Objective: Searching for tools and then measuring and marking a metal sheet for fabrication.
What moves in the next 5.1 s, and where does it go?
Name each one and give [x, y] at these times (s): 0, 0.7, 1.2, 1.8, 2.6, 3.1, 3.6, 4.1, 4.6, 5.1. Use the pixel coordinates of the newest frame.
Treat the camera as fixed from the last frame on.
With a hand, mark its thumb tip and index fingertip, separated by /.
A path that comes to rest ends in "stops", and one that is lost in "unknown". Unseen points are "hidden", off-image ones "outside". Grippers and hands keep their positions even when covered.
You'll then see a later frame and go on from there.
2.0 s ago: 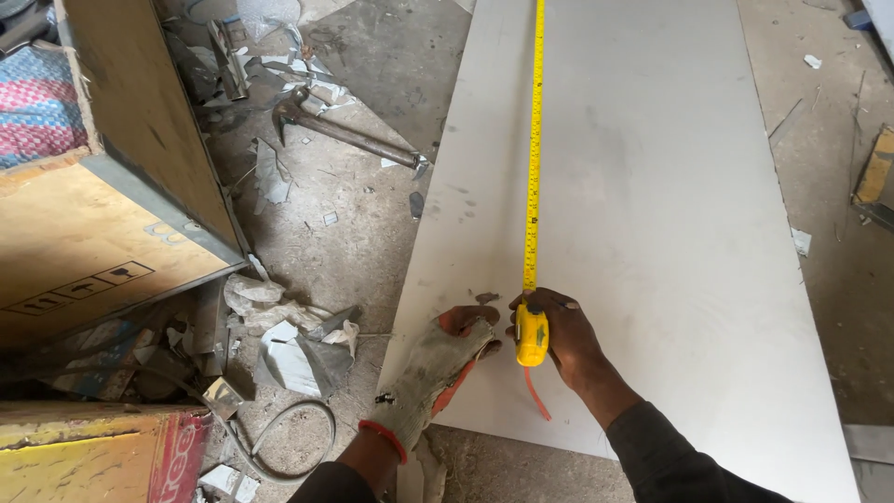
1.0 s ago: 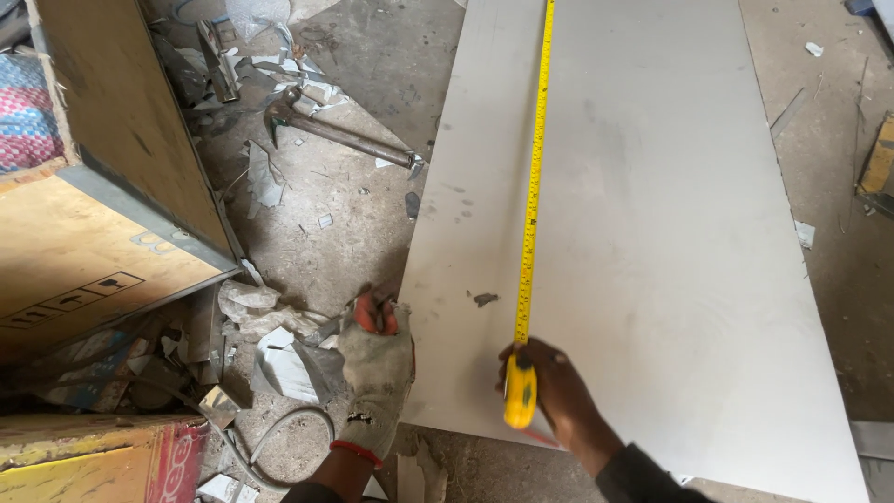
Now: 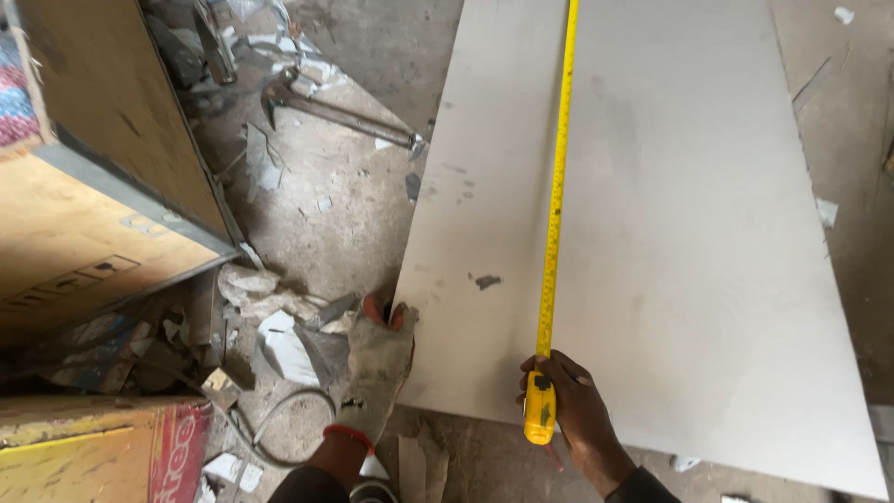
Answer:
yellow tape measure: [539, 408] outside outside outside [590, 480] hidden hidden hidden hidden hidden
blue pencil: [576, 376] [549, 502] [541, 500] [557, 494] [639, 385] hidden hidden hidden hidden hidden
left hand: [408, 309]/[392, 293] [408, 306]/[392, 298] [406, 308]/[393, 301] [408, 301]/[380, 307] [371, 55]/[382, 109] unknown
right hand: [538, 356]/[524, 372] [520, 475]/[511, 500] [512, 477]/[502, 494] [508, 458]/[495, 458] [531, 362]/[492, 337] unknown

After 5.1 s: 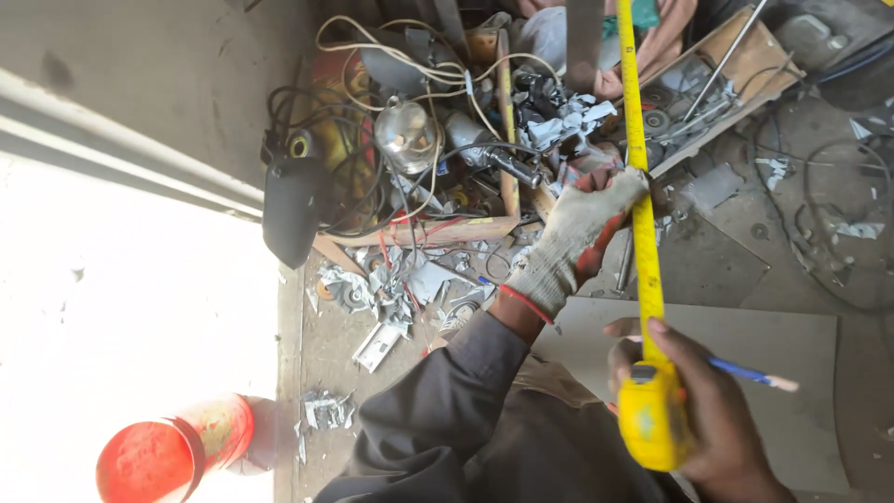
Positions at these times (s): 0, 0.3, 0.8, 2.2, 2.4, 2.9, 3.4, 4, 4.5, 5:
yellow tape measure: [654, 416] [658, 401] [604, 354] [529, 277] [512, 307] [520, 262] [452, 207] [428, 209] [447, 224] [454, 226]
blue pencil: [733, 369] [720, 345] [666, 305] [597, 264] [567, 273] [592, 262] [539, 249] [482, 239] [502, 261] [498, 260]
left hand: [640, 176]/[608, 194] [610, 234]/[625, 237] [574, 260]/[589, 266] [490, 214]/[507, 196] [468, 187]/[482, 175] [482, 209]/[520, 202] [414, 202]/[441, 171] [408, 163]/[436, 154] [425, 177]/[466, 167] [443, 200]/[455, 175]
right hand: [657, 325]/[609, 335] [640, 320]/[601, 340] [595, 281]/[576, 261] [541, 233]/[527, 244] [509, 249]/[484, 273] [544, 222]/[541, 227] [501, 210]/[495, 200] [441, 214]/[443, 198] [457, 229]/[466, 216] [451, 232]/[459, 234]

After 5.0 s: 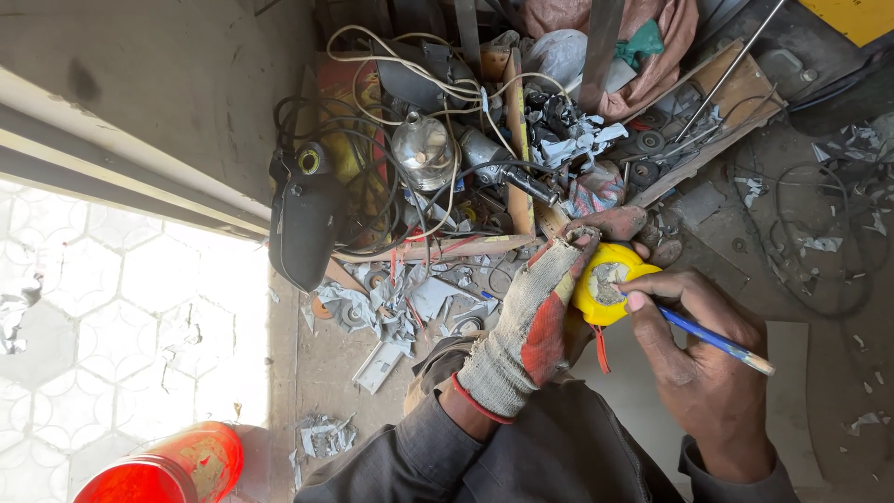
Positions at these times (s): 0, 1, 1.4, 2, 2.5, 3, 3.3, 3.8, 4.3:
yellow tape measure: [610, 284] [611, 280] [610, 289] [631, 288] [621, 273] [495, 351] [537, 433] [703, 374] outside
blue pencil: [698, 331] [719, 319] [735, 336] [719, 331] [699, 323] [603, 329] [649, 413] [877, 427] outside
left hand: [596, 256]/[609, 229] [592, 228]/[612, 230] [585, 246]/[609, 247] [614, 238]/[635, 241] [589, 226]/[619, 209] [444, 377]/[433, 282] [477, 409]/[480, 367] [672, 369]/[659, 313] outside
right hand: [634, 298]/[630, 296] [657, 289]/[642, 282] [664, 292]/[652, 283] [674, 297]/[641, 294] [656, 288]/[618, 269] [534, 321]/[486, 286] [574, 411]/[518, 379] [837, 417]/[767, 358] outside

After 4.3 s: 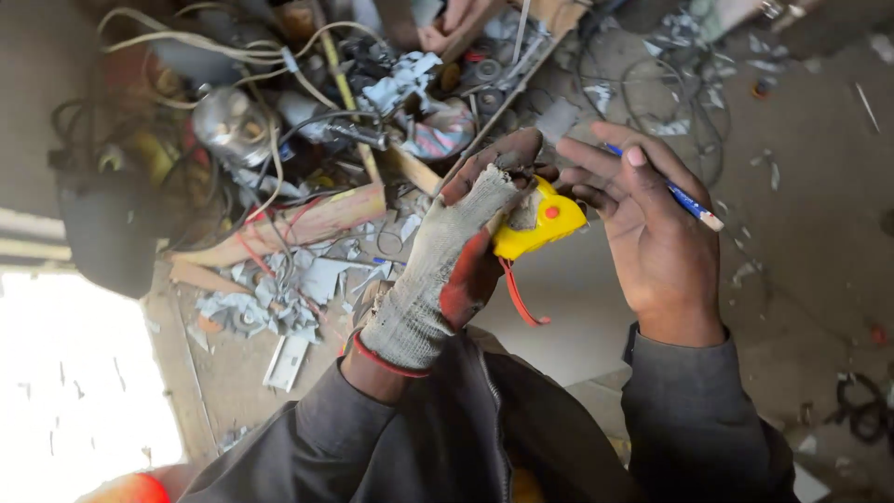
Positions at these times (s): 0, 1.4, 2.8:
yellow tape measure: [538, 219] [508, 269] [500, 186]
blue pencil: [668, 189] [636, 293] [698, 166]
left hand: [496, 211]/[529, 136] [523, 238]/[554, 219] [504, 134]/[530, 142]
right hand: [634, 155]/[595, 129] [630, 257]/[615, 244] [734, 142]/[659, 141]

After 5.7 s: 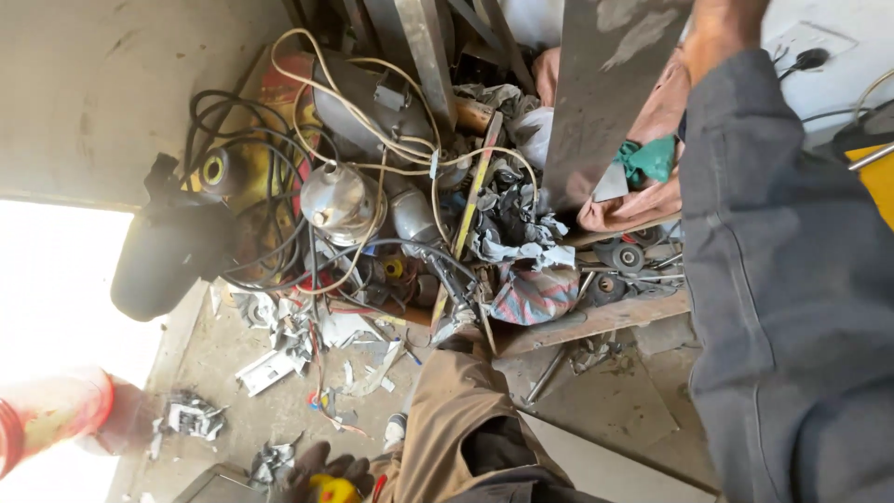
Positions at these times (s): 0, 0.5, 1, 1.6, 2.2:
yellow tape measure: hidden outside outside outside [518, 499]
blue pencil: hidden hidden outside outside [540, 460]
long dark metal strip: hidden hidden outside outside [546, 480]

